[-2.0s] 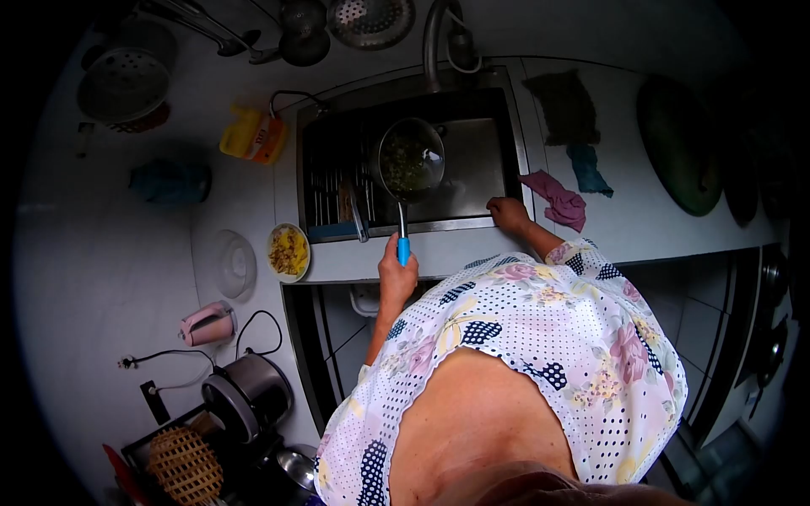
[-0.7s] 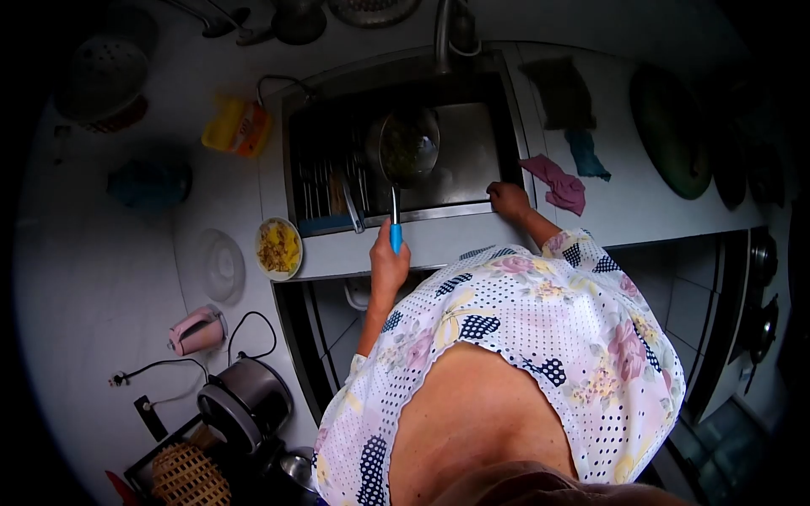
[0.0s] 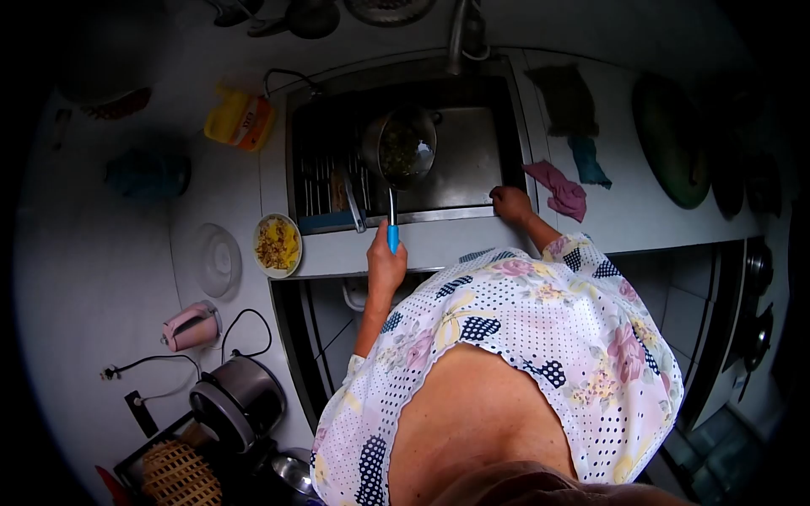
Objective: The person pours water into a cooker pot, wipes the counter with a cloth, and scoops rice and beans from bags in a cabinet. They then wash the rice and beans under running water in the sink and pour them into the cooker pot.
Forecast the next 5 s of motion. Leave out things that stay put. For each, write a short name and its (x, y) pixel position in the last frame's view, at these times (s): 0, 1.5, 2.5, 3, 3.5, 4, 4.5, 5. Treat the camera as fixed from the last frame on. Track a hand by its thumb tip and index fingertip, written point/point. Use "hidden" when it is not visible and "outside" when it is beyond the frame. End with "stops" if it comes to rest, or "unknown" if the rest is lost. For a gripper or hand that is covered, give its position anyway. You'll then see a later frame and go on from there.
steel saucepan with blue handle: (401, 148) (376, 141) (588, 126) (707, 77) (689, 71) (696, 79) (691, 69) (695, 61)
left hand: (398, 242)/(384, 220) (391, 232)/(375, 214) (560, 188)/(559, 170) (691, 98)/(687, 93) (677, 82)/(674, 76) (689, 87)/(684, 85) (683, 85)/(677, 75) (684, 76)/(683, 66)
right hand: (496, 197)/(493, 196) (497, 194)/(488, 186) (592, 277)/(593, 268) (663, 242)/(661, 240) (703, 182)/(702, 179) (695, 160)/(693, 158) (696, 149)/(694, 147) (694, 148)/(691, 146)

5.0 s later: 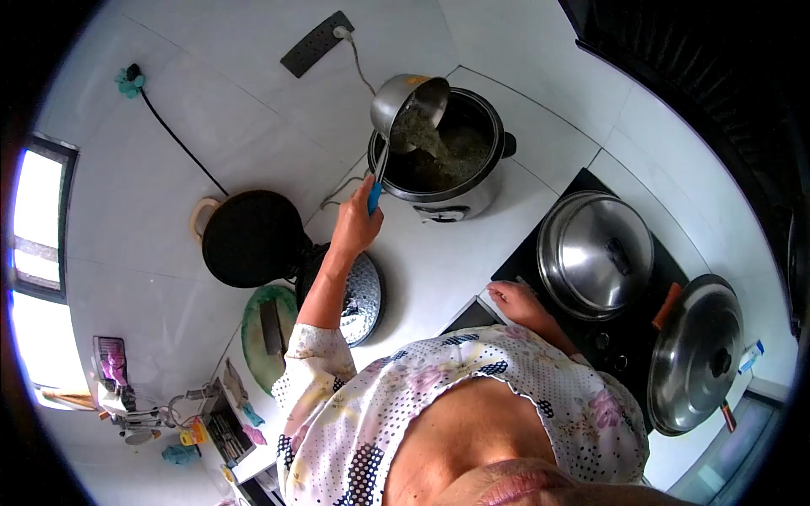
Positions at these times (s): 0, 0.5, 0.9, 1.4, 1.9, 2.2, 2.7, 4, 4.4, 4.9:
steel saucepan with blue handle: (410, 113) (438, 142) (410, 111) (395, 102) (368, 124) (365, 171) (297, 341) (246, 391) stops
left hand: (375, 207)/(371, 177) (404, 215)/(401, 197) (376, 210)/(369, 182) (359, 210)/(353, 177) (367, 238)/(366, 213) (369, 286)/(371, 259) (341, 418)/(334, 395) (266, 429)/(268, 424) (241, 427)/(241, 423) (243, 447)/(242, 442)
right hand: (492, 294)/(491, 288) (502, 293)/(501, 287) (491, 293)/(490, 288) (490, 295)/(488, 290) (487, 302)/(485, 296) (472, 308)/(469, 300) (429, 334)/(425, 328) (293, 389)/(291, 384) (220, 430)/(217, 427) (216, 433)/(217, 431)

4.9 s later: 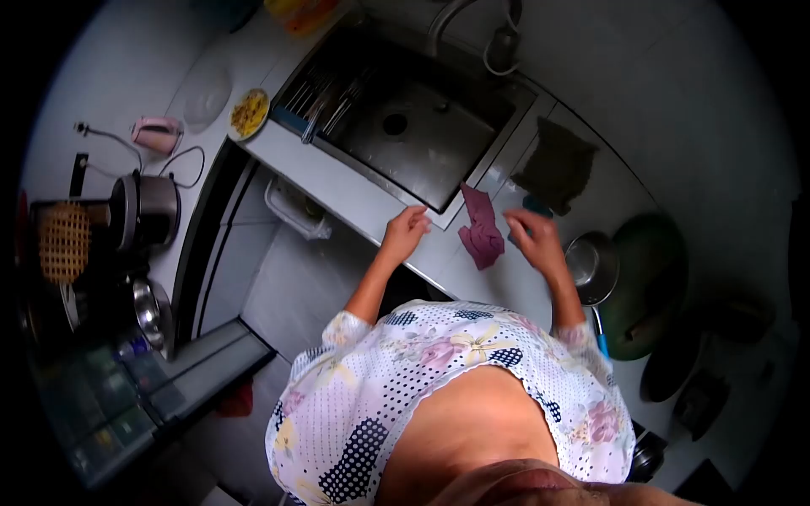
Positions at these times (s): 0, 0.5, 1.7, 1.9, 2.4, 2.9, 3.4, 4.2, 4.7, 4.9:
small metal spoon: (433, 106) (437, 109) (419, 88) (414, 84) (422, 98) (416, 81) (364, 54) hidden hidden hidden
left hand: (422, 221)/(424, 209) (343, 156)/(348, 143) (396, 108)/(404, 110) (392, 105)/(399, 108) (398, 119)/(403, 120) (394, 100)/(401, 104) (376, 136)/(379, 134) (346, 143)/(349, 139) (316, 135)/(318, 130) (304, 129)/(303, 122)
right hand: (512, 223)/(510, 214) (453, 109)/(461, 113) (531, 81)/(522, 88) (517, 89)/(512, 94) (432, 99)/(429, 98) (414, 86)/(408, 90) (375, 60)/(370, 49) unknown

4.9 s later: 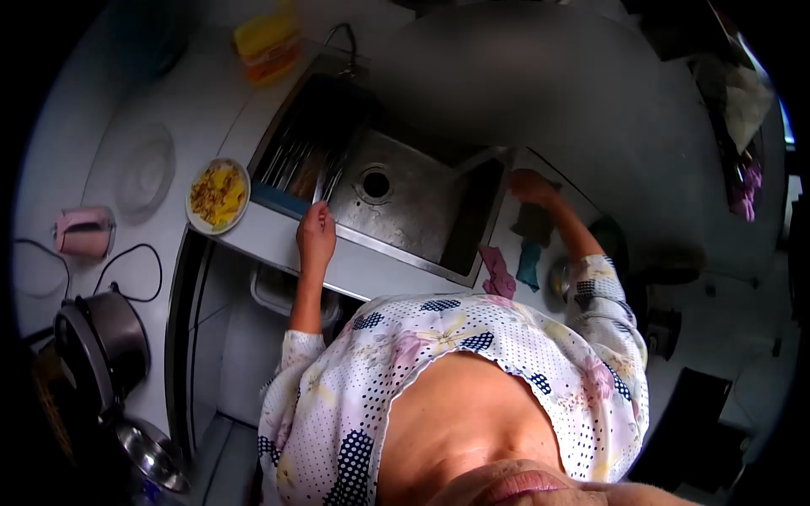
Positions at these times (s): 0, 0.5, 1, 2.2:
long steel ladle: (321, 180) (324, 184) (326, 174) (545, 221)
left hand: (330, 215)/(325, 204) (327, 217)/(318, 201) (326, 206)/(318, 193) (489, 219)/(494, 209)
right hand: (507, 186)/(507, 183) (492, 162)/(497, 157) (506, 146)/(509, 152) (481, 297)/(484, 288)

